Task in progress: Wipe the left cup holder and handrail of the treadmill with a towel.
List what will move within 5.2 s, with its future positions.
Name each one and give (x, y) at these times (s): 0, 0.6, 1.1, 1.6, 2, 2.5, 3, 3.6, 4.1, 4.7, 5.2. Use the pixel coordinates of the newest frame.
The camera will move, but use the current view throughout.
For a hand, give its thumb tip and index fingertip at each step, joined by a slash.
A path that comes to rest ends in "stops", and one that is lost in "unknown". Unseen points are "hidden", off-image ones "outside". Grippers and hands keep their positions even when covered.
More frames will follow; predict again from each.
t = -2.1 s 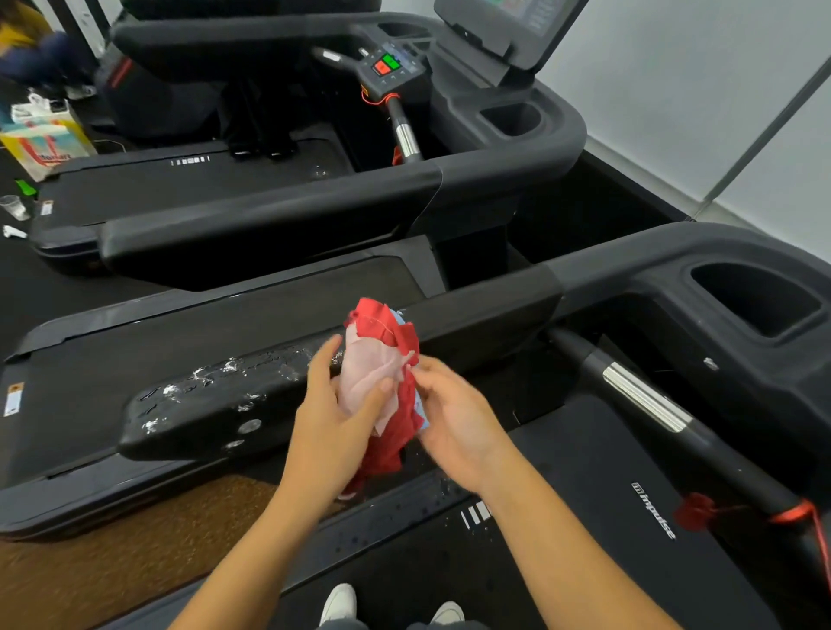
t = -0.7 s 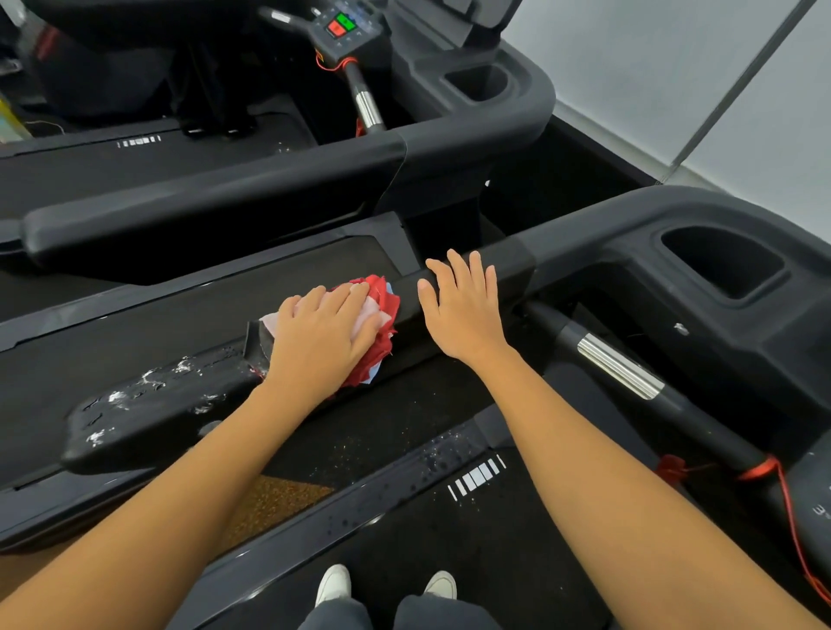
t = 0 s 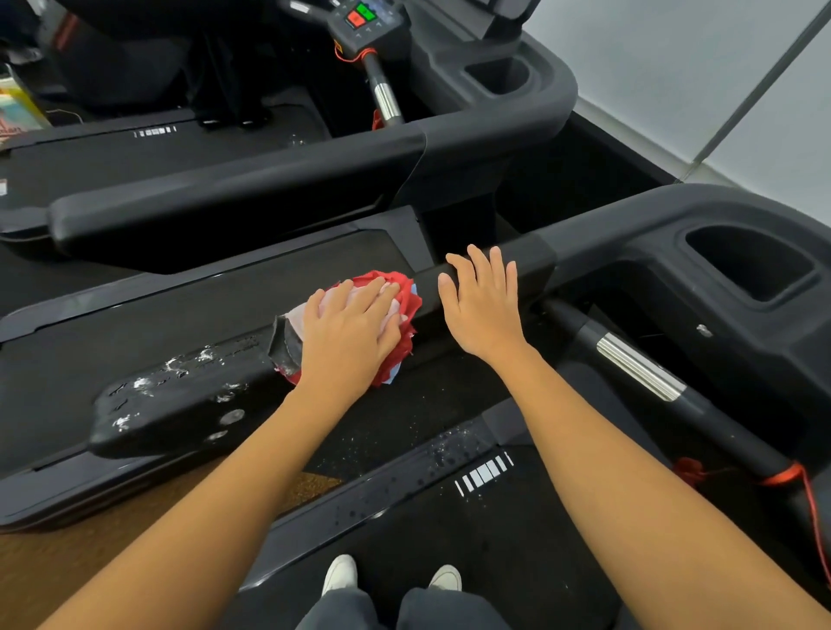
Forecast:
red, blue and navy patchwork towel: (364, 327) (350, 325) (316, 343) (303, 363) (373, 424) (383, 423) (409, 358) (405, 376) (397, 380) (387, 314) (347, 317)
left hand: (393, 315)/(385, 301) (374, 301)/(373, 307) (347, 331)/(341, 311) (339, 359)/(347, 341) (375, 377)/(411, 378) (364, 388)/(393, 392) (298, 311)/(295, 275) (312, 335)/(308, 298) (310, 338)/(307, 302) (304, 330)/(304, 286) (291, 371)/(280, 306)
right hand: (447, 275)/(455, 249) (446, 275)/(454, 249) (445, 276)/(451, 250) (444, 279)/(455, 250) (420, 359)/(422, 330) (355, 420)/(382, 380) (413, 344)/(426, 330) (406, 355)/(417, 343) (405, 356)/(411, 346) (383, 314)/(396, 297) (333, 341)/(332, 313)

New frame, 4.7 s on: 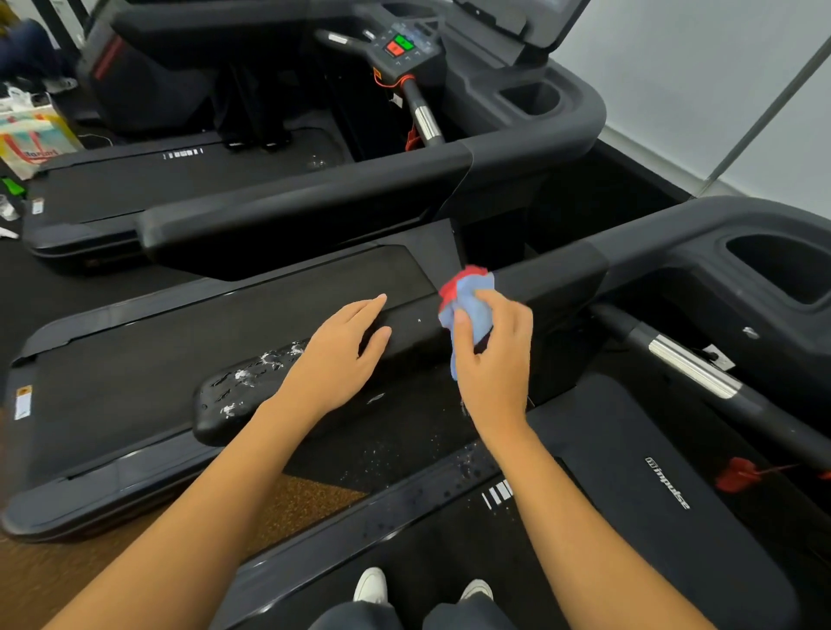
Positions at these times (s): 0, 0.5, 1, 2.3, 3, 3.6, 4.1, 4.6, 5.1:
red, blue and navy patchwork towel: (466, 312) (423, 316) (405, 320) (278, 344) (247, 369) (269, 368) (298, 357) (232, 388) (187, 448)
left hand: (388, 326)/(384, 286) (375, 365)/(361, 305) (374, 366)/(360, 310) (284, 354)/(280, 297) (255, 350)/(277, 335) (280, 357)/(292, 335) (312, 345)/(319, 327) (238, 394)/(233, 360) (165, 434)/(184, 418)
right hand: (463, 311)/(474, 296) (411, 338)/(407, 312) (397, 339)/(390, 313) (378, 270)/(348, 286) (400, 279)/(421, 325) stops

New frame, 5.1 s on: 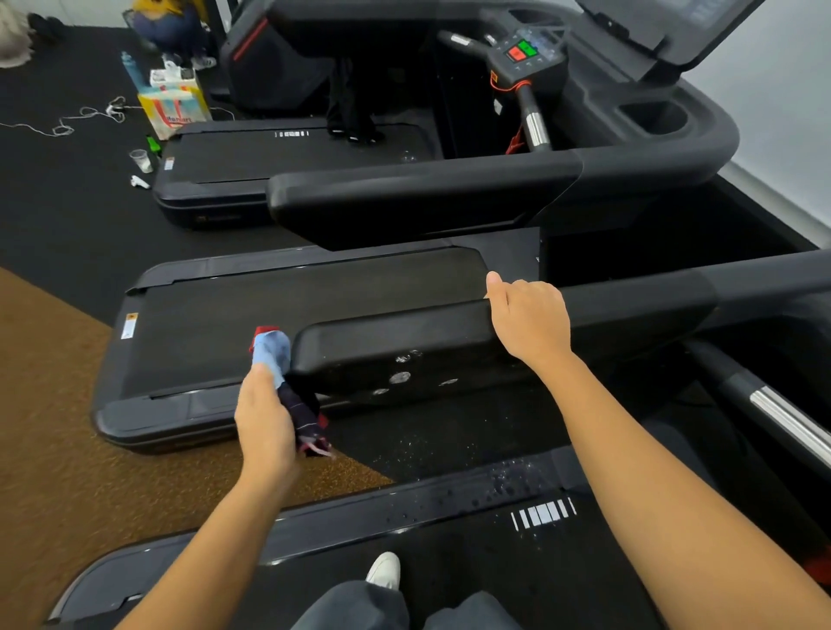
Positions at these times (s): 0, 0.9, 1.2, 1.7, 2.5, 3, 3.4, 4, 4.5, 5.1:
red, blue and navy patchwork towel: (283, 384) (349, 366) (420, 339) (355, 350) (449, 387) (464, 393) (430, 396) (437, 390) (358, 411) (375, 403)
left hand: (269, 367)/(284, 358) (359, 396)/(382, 362) (448, 364)/(453, 332) (377, 374)/(381, 340) (429, 351)/(457, 334) (378, 303)/(375, 310) (376, 302)/(371, 316) stops
right hand: (495, 273)/(502, 321) (501, 282)/(494, 315) (498, 283)/(492, 318) (502, 285)/(497, 309) (440, 386)/(450, 339) (450, 397)/(486, 363) (428, 411)/(449, 371) (419, 385)/(437, 374) (354, 433)/(351, 417) (374, 413)/(376, 405)

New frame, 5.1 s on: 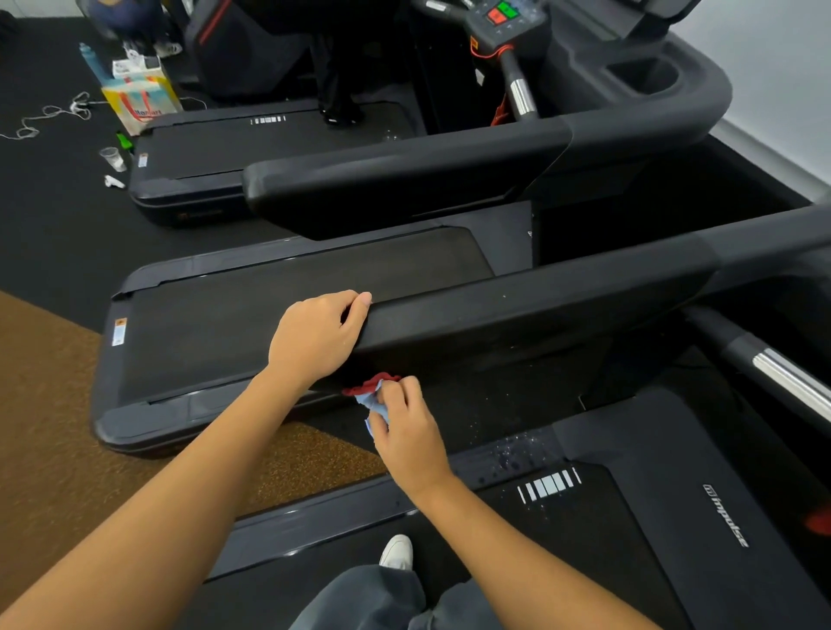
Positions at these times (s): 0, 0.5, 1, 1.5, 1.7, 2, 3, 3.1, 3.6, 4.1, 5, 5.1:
red, blue and navy patchwork towel: (374, 396) (566, 358) (471, 383) (538, 371) (611, 376) (680, 404) outside outside outside outside outside outside
left hand: (366, 289)/(359, 309) (366, 288)/(367, 303) (367, 287)/(364, 306) (546, 320)/(549, 322) (658, 362)/(635, 351) (745, 421)/(734, 383) outside outside outside outside outside outside
right hand: (374, 406)/(376, 397) (575, 347)/(597, 332) (473, 371)/(481, 354) (543, 350)/(553, 327) (622, 354)/(632, 330) (725, 407)/(717, 374) outside outside outside outside outside outside

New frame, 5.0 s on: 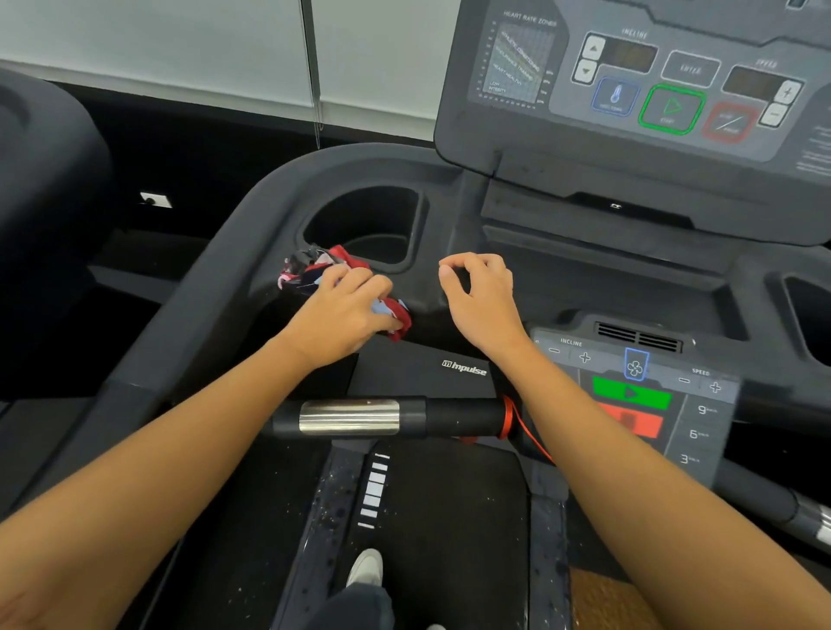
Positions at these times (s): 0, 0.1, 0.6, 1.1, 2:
red, blue and navy patchwork towel: (344, 288) (326, 284) (328, 253) (374, 378) (359, 415)
left hand: (363, 334)/(387, 320) (351, 328)/(372, 313) (352, 239)/(349, 206) (369, 322)/(369, 291) (319, 373)/(309, 354)
right hand: (446, 267)/(436, 266) (446, 268)/(438, 267) (397, 286)/(403, 255) (372, 350)/(358, 310) (387, 375)/(384, 352)

